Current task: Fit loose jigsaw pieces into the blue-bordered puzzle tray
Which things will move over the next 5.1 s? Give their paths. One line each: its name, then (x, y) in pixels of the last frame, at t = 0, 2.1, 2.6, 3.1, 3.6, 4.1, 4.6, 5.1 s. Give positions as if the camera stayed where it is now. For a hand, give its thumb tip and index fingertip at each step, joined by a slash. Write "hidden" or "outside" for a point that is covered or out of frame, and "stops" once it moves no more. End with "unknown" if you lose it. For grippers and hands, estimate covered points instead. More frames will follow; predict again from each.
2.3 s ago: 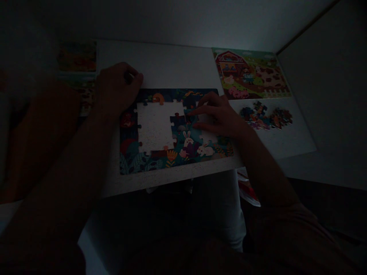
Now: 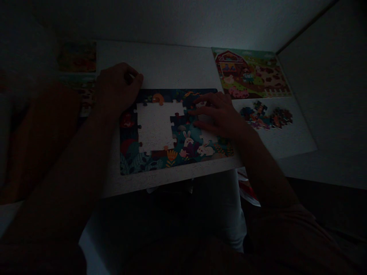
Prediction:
pink patterned jigsaw piece: hidden (259, 119) (252, 121) (251, 114) (207, 106) (205, 109) (202, 115) (203, 123)
right hand: (193, 125)/(188, 114) (268, 119)/(274, 107) (260, 127)/(264, 115) (254, 120)/(260, 106) (212, 111)/(215, 94) (210, 114)/(211, 99) (208, 120)/(208, 105) (207, 128)/(208, 115)

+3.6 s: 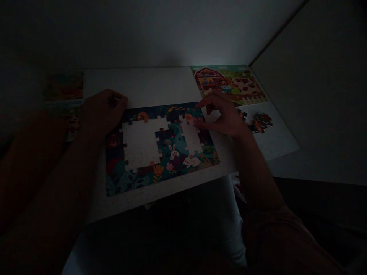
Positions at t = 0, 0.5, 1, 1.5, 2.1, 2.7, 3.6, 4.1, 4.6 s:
pink patterned jigsaw piece: (190, 120) (188, 123) (187, 128) (189, 135) (184, 138) (183, 137) (190, 128) (191, 129) (189, 131)
left hand: (125, 100)/(122, 100) (125, 96)/(122, 101) (120, 90)/(124, 100) stops
right hand: (193, 124)/(195, 109) (192, 127)/(193, 114) (191, 133)/(190, 119) (192, 140)/(192, 128) (187, 136)/(176, 120) (182, 144)/(175, 126) (189, 140)/(182, 128) (196, 141)/(186, 129) (195, 142)/(185, 136)

